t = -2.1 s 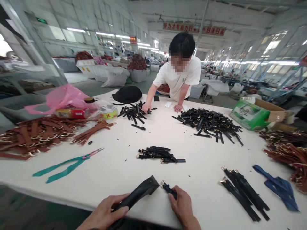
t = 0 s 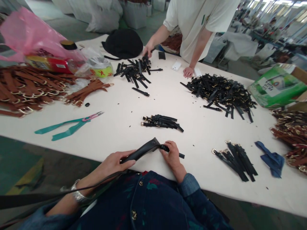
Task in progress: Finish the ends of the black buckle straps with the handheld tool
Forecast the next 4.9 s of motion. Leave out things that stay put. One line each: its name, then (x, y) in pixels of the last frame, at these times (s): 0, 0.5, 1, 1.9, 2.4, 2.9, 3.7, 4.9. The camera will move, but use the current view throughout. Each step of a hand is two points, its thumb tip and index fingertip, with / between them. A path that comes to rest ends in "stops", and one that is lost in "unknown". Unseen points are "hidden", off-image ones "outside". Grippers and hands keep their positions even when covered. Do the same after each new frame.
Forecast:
black corded handheld trimmer: (142, 151) (144, 149) (145, 151) (150, 148) (145, 153) (142, 159) (147, 161) (147, 150)
left hand: (136, 161)/(141, 151) (140, 157)/(142, 153) (140, 161)/(142, 155) (146, 158)/(147, 150) (142, 164)/(141, 151) (137, 171)/(137, 158) (140, 175)/(141, 161) (143, 161)/(145, 149)
right hand: (162, 149)/(163, 145) (168, 152)/(167, 149) stops

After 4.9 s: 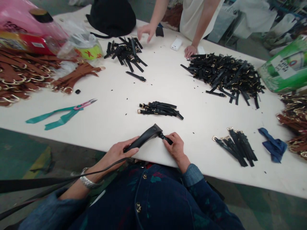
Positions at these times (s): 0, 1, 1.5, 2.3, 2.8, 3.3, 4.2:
black corded handheld trimmer: (143, 139) (141, 132) (141, 142) (147, 134) (146, 146) (145, 149) (135, 151)
left hand: (140, 149)/(142, 137) (138, 142)/(138, 132) (137, 153)/(137, 142) (143, 145)/(141, 133) (141, 158)/(141, 143) (138, 163)/(138, 147) (128, 162)/(131, 149)
right hand: (165, 140)/(165, 138) (165, 140)/(165, 138) (165, 140)/(165, 138) (163, 141)/(164, 138) (161, 141)/(163, 138) (162, 141)/(163, 138) (165, 144)/(162, 144)

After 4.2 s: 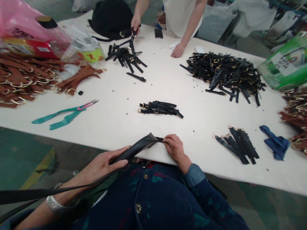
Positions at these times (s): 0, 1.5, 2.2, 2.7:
black corded handheld trimmer: (136, 148) (135, 140) (141, 138) (146, 139)
left hand: (129, 159)/(131, 147) (129, 150)/(134, 138) (134, 148)/(141, 138) (140, 147)/(146, 138)
right hand: (165, 142)/(162, 143) (166, 144)/(166, 134) stops

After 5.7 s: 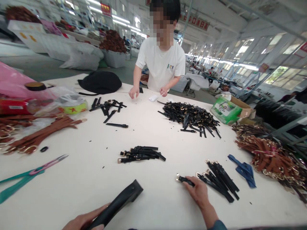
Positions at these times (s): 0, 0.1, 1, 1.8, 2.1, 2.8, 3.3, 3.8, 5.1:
black corded handheld trimmer: hidden (116, 205) (112, 212) (106, 212) (113, 219) (116, 214) (114, 216) (115, 217) (114, 223)
black strap with gold buckle: (189, 182) (203, 182) (213, 187) stops
black strap with gold buckle: hidden hidden (144, 159) (149, 197) (155, 196) (156, 196) (155, 200) (156, 198) (154, 201)
right hand: (186, 184)/(186, 180) (199, 182)/(200, 178) (151, 161)/(151, 159) (148, 203)/(147, 194) (146, 201)/(145, 195) (148, 201)/(146, 196) (149, 202)/(146, 196) (147, 200)/(145, 204) (145, 190)/(145, 193)

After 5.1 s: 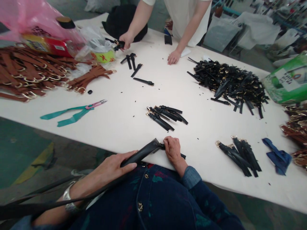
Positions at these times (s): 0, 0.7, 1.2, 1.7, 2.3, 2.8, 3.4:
black corded handheld trimmer: (141, 154) (143, 154) (147, 148) (149, 148) (142, 155) (142, 150) (148, 153)
left hand: (138, 164)/(141, 152) (138, 164)/(139, 152) (144, 159)/(147, 148) (145, 160)/(147, 148) (137, 167)/(139, 153) (136, 162)/(142, 146) (144, 163)/(150, 149)
right hand: (164, 141)/(164, 143) (166, 150)/(167, 148) (165, 149)/(166, 148) (165, 149)/(167, 148) (167, 150)/(168, 149) (168, 149)/(167, 150) (169, 154)/(168, 149)

